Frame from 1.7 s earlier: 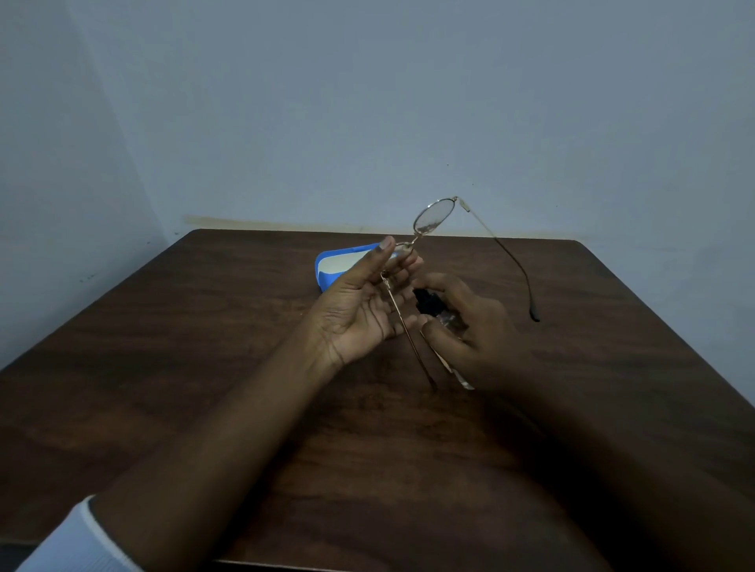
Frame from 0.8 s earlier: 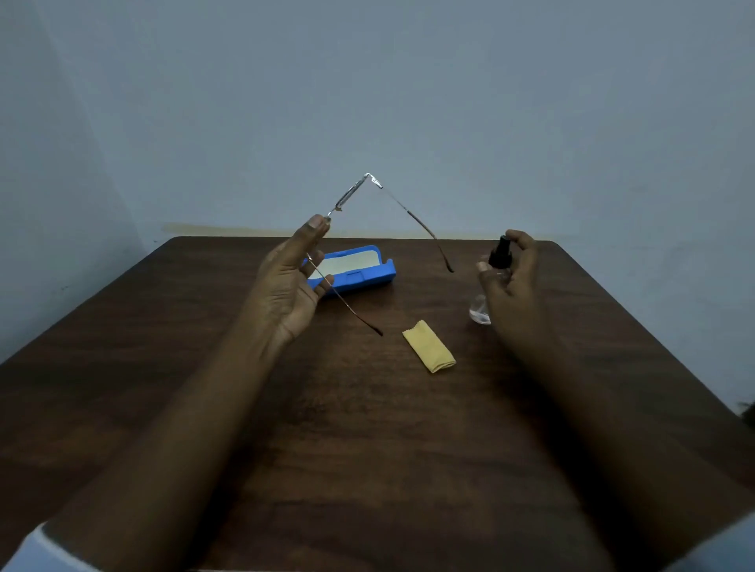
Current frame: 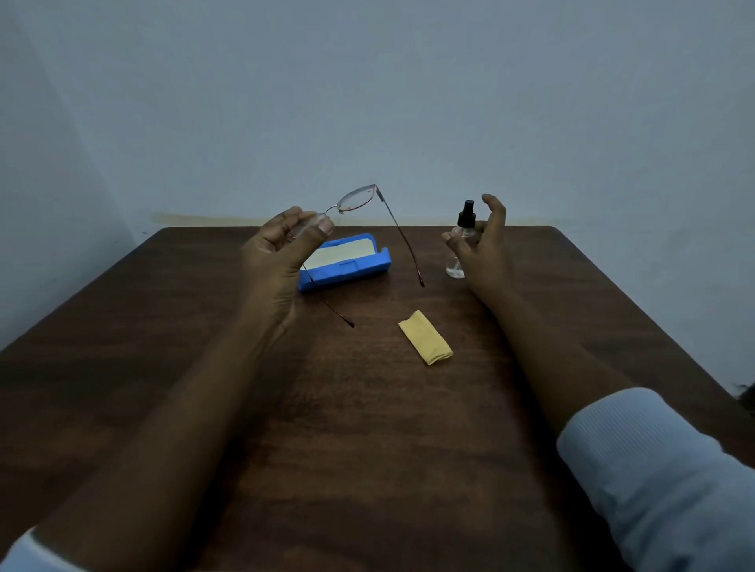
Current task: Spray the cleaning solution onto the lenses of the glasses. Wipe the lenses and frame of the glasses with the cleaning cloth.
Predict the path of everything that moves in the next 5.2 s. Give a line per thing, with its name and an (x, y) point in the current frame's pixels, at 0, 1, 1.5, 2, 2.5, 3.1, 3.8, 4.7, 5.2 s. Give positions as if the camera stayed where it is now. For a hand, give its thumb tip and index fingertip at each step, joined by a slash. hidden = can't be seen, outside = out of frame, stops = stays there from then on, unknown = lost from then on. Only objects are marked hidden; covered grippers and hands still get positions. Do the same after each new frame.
round metal-frame glasses: (333, 209) (335, 210) (337, 214) (374, 227) (395, 239) (399, 243) (412, 254) (409, 254) (416, 262)
yellow cleaning cloth: (425, 337) (429, 333) (435, 283) (435, 258) (429, 259) (438, 264) (438, 268) (437, 271) (446, 268)
left hand: (325, 225)/(313, 213) (335, 218)/(318, 210) (334, 226)/(315, 214) (371, 256)/(350, 226) (388, 267)/(371, 232) (390, 272)/(375, 239) (402, 282)/(390, 247) (399, 282)/(386, 247) (405, 289)/(394, 254)
right hand: (446, 235)/(481, 199) (421, 311)/(429, 323) (453, 261)/(423, 260) (467, 290)/(430, 245) (444, 261)/(427, 243) (454, 261)/(439, 241) (443, 256)/(432, 247) (439, 262)/(427, 254) (450, 250)/(437, 253)

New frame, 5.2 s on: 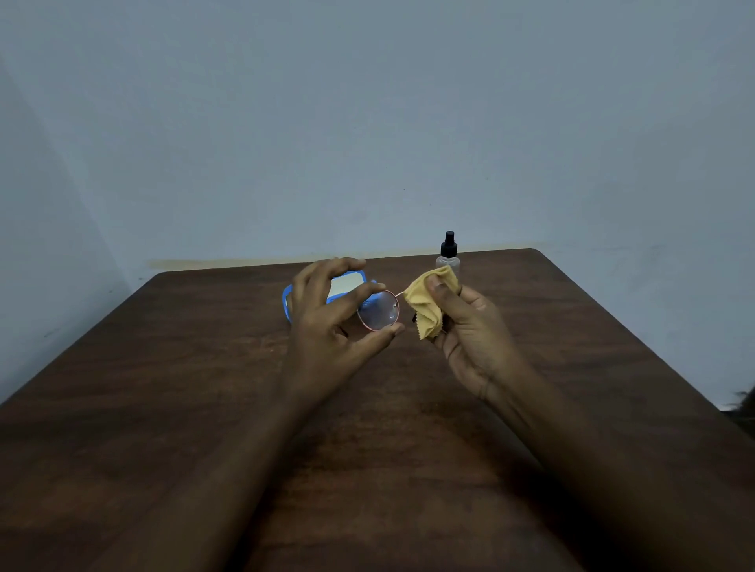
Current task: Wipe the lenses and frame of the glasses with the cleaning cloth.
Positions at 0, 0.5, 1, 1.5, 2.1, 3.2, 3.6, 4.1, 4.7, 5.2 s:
right hand: (431, 282)/(420, 285) (414, 304)/(413, 288) (428, 292)/(414, 293) (431, 281)/(417, 297) (425, 286)/(418, 297) (431, 288)/(416, 291) (418, 292)/(418, 295) (428, 289)/(410, 278) stops

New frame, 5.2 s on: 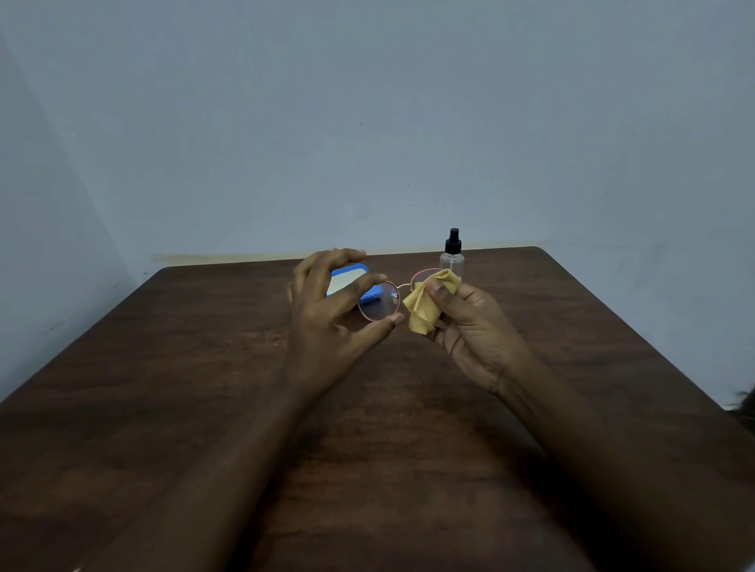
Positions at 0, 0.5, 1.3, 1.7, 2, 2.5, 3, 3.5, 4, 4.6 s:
round metal-frame glasses: (403, 287) (399, 283) (400, 285) (400, 285) (398, 282) (394, 280) (399, 294) (432, 341) (417, 340) (404, 306)
yellow cleaning cloth: (428, 301) (423, 285) (424, 289) (425, 301) (428, 300) (428, 301) (434, 298) (443, 305) (431, 307) (442, 308)
left hand: (393, 312)/(380, 282) (391, 309)/(376, 278) (391, 308)/(375, 281) (386, 307)/(370, 278) (387, 306)/(367, 281) (395, 308)/(371, 289) (366, 274)/(377, 287) (390, 327)/(403, 254) (404, 338)/(413, 212) (391, 310)/(375, 218)
right hand: (430, 285)/(414, 284) (431, 286)/(415, 273) (428, 287)/(415, 277) (422, 284)/(411, 284) (425, 281)/(413, 285) (428, 288)/(413, 286) (432, 282)/(419, 284) (430, 295)/(427, 309) (417, 297)/(406, 311) (438, 285)/(423, 306)

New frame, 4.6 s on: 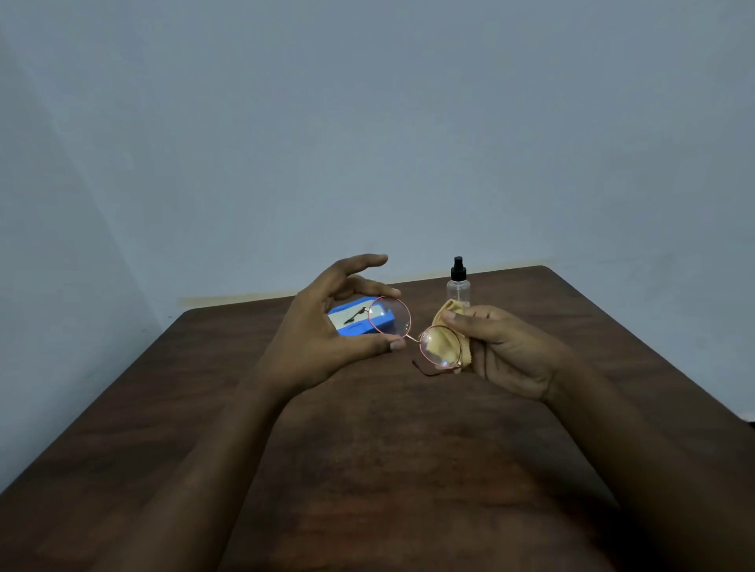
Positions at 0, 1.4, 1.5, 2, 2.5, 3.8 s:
round metal-frame glasses: (414, 339) (381, 329) (383, 328) (381, 327) (390, 330) (380, 327)
yellow cleaning cloth: (449, 337) (450, 329) (442, 337) (431, 347) (434, 341) (444, 360)
left hand: (402, 343)/(381, 259) (379, 346)/(328, 279) (378, 345)/(330, 283) (378, 344)/(329, 283) (382, 344)/(335, 285) (375, 342)/(328, 288)
right hand: (444, 316)/(432, 336) (465, 314)/(439, 318) (460, 327)/(426, 328) (443, 344)/(412, 337) (441, 326)/(410, 334) (444, 324)/(434, 332)

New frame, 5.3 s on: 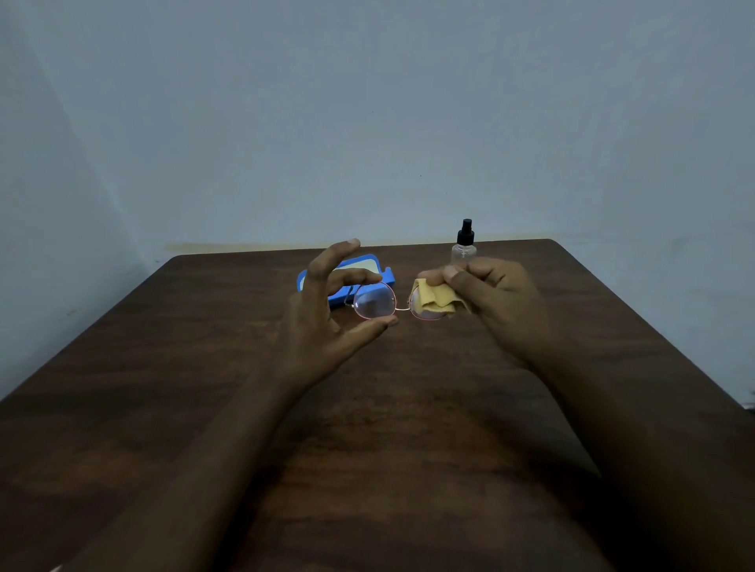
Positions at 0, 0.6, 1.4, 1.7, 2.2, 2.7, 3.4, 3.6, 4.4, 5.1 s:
round metal-frame glasses: (403, 308) (413, 320) (408, 315) (412, 320) (408, 318) (415, 320) (415, 317) (408, 311) stops
yellow cleaning cloth: (439, 296) (446, 316) (440, 309) (444, 316) (440, 319) (441, 307) (439, 296) (443, 300) (433, 293) (439, 293)
left hand: (387, 316)/(349, 241) (395, 334)/(371, 257) (390, 326)/(363, 250) (394, 333)/(369, 259) (391, 328)/(362, 252) (396, 333)/(372, 256) (399, 328)/(371, 251) (392, 322)/(357, 247) stops
right hand: (446, 273)/(430, 277) (429, 313)/(434, 315) (434, 324)/(426, 305) (424, 325)/(430, 317) (430, 315)/(428, 309) (425, 299)/(428, 310) (425, 287)/(428, 306) (426, 298)/(432, 296) (436, 292)/(428, 292) (430, 301)/(430, 293)

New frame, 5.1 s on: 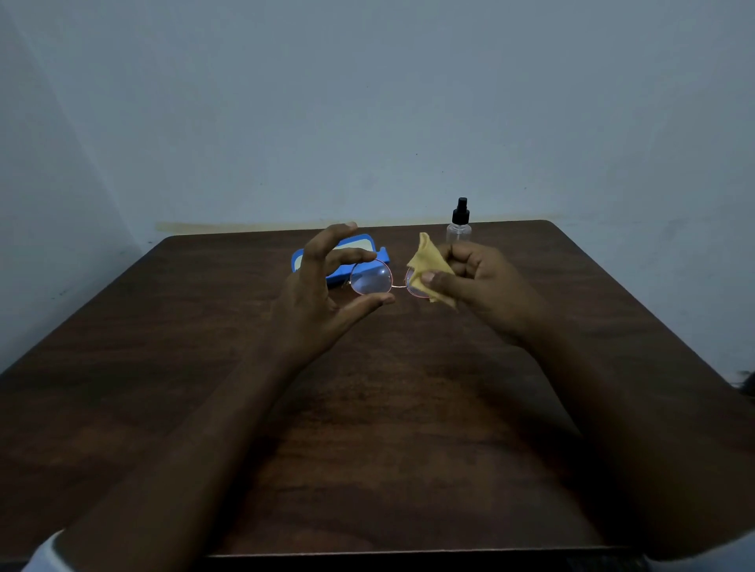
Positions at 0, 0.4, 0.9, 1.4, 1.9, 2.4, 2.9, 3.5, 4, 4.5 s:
round metal-frame glasses: (399, 285) (404, 288) (402, 291) (399, 288) (407, 292) (398, 284) (402, 286) (403, 289) (385, 261) (367, 244)
yellow cleaning cloth: (432, 270) (432, 268) (424, 279) (433, 271) (433, 269) (426, 274) (438, 262) (428, 269) (495, 242) (479, 236)
left hand: (385, 297)/(347, 222) (389, 302)/(353, 228) (387, 305)/(360, 232) (386, 298)/(352, 223) (393, 308)/(366, 236) (385, 297)/(347, 226) (387, 300)/(352, 230) (389, 302)/(356, 230) (378, 274)/(316, 206) (352, 248)/(354, 267)
right hand: (423, 278)/(423, 271) (424, 259)/(422, 268) (413, 299)/(419, 277) (424, 275)/(418, 273) (421, 262)/(420, 273) (417, 300)/(423, 272) (433, 256)/(420, 269) (408, 287)/(425, 272) (502, 217)/(484, 232) (474, 227)/(478, 215)

